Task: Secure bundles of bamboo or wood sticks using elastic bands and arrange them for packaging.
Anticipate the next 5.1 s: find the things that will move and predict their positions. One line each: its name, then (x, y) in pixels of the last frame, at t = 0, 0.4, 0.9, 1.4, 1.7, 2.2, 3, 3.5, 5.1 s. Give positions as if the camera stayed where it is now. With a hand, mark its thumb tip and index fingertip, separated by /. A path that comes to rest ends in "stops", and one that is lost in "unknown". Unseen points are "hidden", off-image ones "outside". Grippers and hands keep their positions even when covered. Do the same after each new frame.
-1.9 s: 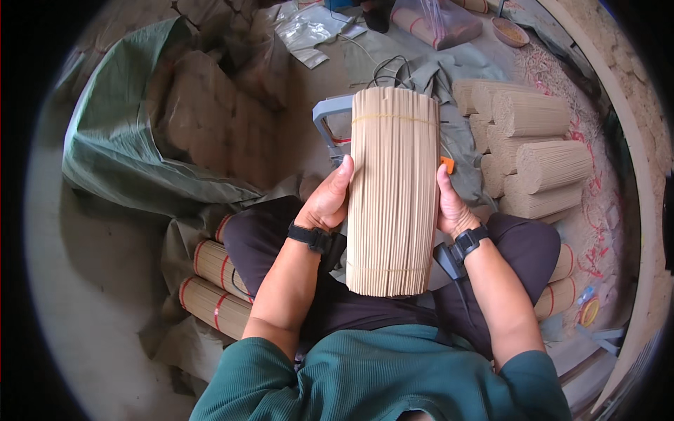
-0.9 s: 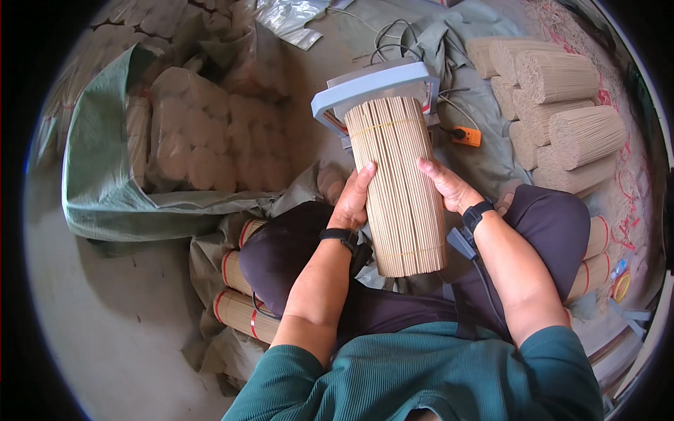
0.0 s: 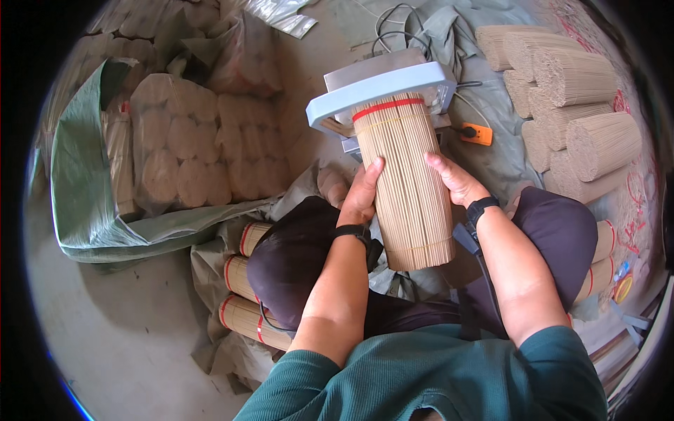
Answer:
bundle of bamboo sticks: (406, 181) (407, 181) (406, 174) (407, 173) (407, 172) (406, 173) (390, 118) (390, 112) (389, 109)
left hand: (378, 160)/(390, 159) (378, 157)/(392, 154) (379, 159)/(398, 163) (399, 196)/(412, 185) (401, 195)/(410, 183) (397, 196)/(410, 187) (378, 137)/(388, 137) (380, 130)/(387, 131) (390, 151)/(388, 147)
right hand: (428, 154)/(412, 153) (428, 150)/(413, 155) (430, 176)/(419, 175) (429, 183)/(427, 176) (428, 182)/(431, 175) (429, 181)/(432, 176) (409, 130)/(424, 130) (409, 123)/(421, 123) (407, 163)/(427, 146)

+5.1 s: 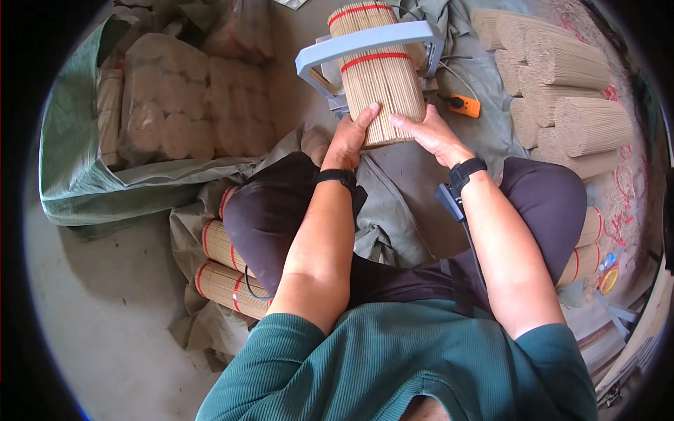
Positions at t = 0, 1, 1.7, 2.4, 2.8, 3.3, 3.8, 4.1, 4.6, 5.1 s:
bundle of bamboo sticks: (378, 67) (379, 71) (411, 140) (571, 228) (541, 187) (444, 179) (658, 173) hidden (352, 151) (396, 173)
left hand: (377, 105)/(376, 107) (363, 88)/(371, 96) (400, 163)/(417, 162) (511, 338)/(545, 238) (351, 179)/(414, 166) (333, 247)/(367, 242) (481, 383)/(528, 254) outside/(568, 296) (176, 188)/(250, 93) (309, 114)/(377, 112)
right hand: (393, 116)/(414, 107) (407, 95)/(429, 105) (438, 162)/(446, 168) (653, 231)/(622, 165) (663, 211)/(631, 134) (624, 213)/(566, 125) unknown

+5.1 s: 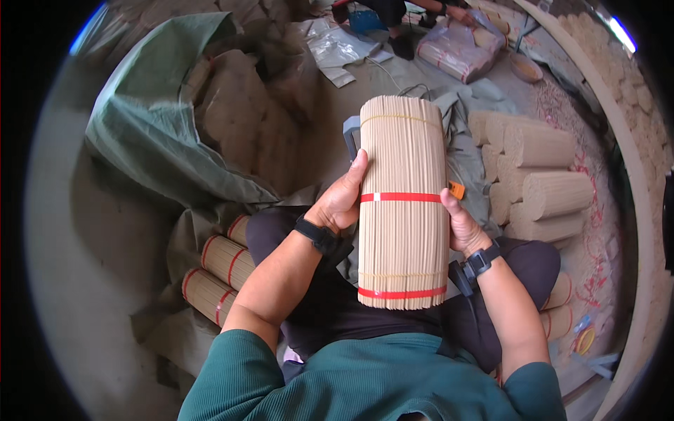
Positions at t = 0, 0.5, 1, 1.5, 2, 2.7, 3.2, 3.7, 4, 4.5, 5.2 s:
bundle of bamboo sticks: (401, 202) (398, 210) (391, 195) (392, 198) (394, 198) (395, 198) (394, 198) (395, 199) (407, 208) (397, 189) (354, 200)
left hand: (360, 149)/(395, 164) (386, 183)/(392, 190) (379, 171)/(380, 181) (383, 171)/(382, 182) (387, 171)/(387, 181) (387, 170)/(388, 180) (386, 169)/(387, 180) (388, 171)/(389, 183) (405, 181)/(401, 189) (377, 157)/(421, 164) (353, 151)/(424, 160)
right hand: (447, 192)/(416, 191) (417, 199)/(406, 191) (407, 183)/(405, 180) (409, 184)/(406, 184) (410, 183)/(406, 184) (411, 183)/(407, 185) (411, 184)/(406, 185) (411, 186)/(406, 188) (429, 196)/(421, 198) (512, 216)/(481, 178) (441, 151)/(453, 140)

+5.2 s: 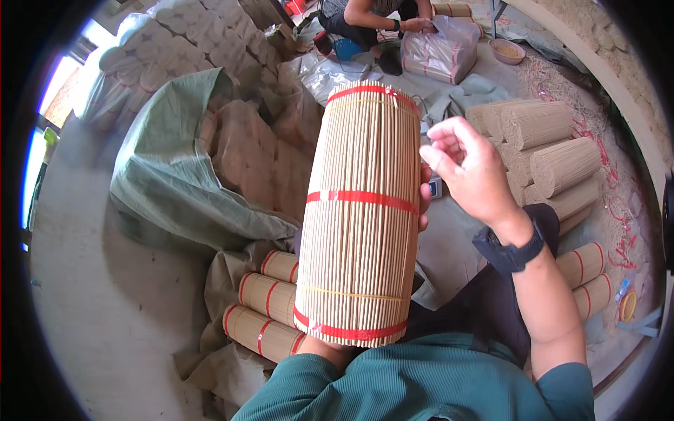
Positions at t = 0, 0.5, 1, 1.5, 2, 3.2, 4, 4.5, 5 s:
bundle of bamboo sticks: (361, 210) (372, 212) (368, 212) (372, 216) (374, 212) (364, 210) (377, 212) (379, 218) (369, 204)
left hand: (352, 169)/(416, 163) (361, 173)/(420, 163) (366, 164)/(421, 162) (365, 163)/(428, 164) (380, 174)/(433, 160) (382, 178)/(417, 169) (410, 184)/(438, 180) (413, 193)/(439, 189) (407, 185)/(432, 182)
right hand: (425, 150)/(434, 138) (411, 108)/(422, 113) (422, 111)/(421, 97) (422, 101)/(425, 95) (425, 97)/(430, 81) (431, 244)/(437, 218) (470, 238)/(471, 215) (457, 253)/(458, 221) (480, 248)/(483, 209)

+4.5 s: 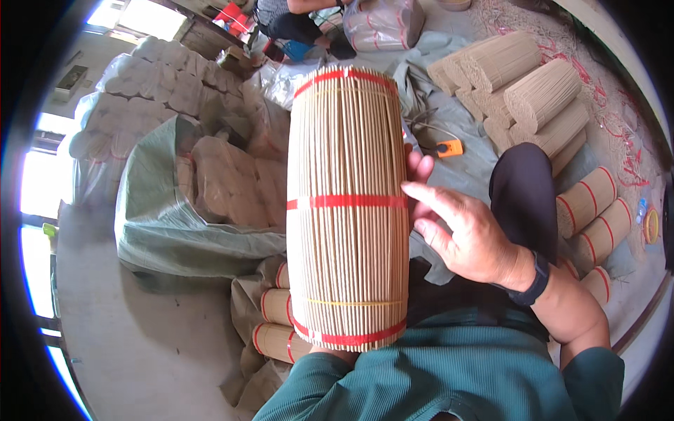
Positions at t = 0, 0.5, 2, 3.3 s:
bundle of bamboo sticks: (348, 207) (335, 197) (618, 194) (623, 189)
left hand: (369, 173)/(400, 160) (361, 167)/(391, 155) (426, 78)/(454, 90) (486, 77)/(483, 82)
right hand: (423, 225)/(411, 190) (441, 214)/(435, 170) (642, 213)/(625, 196) (633, 230)/(622, 223)

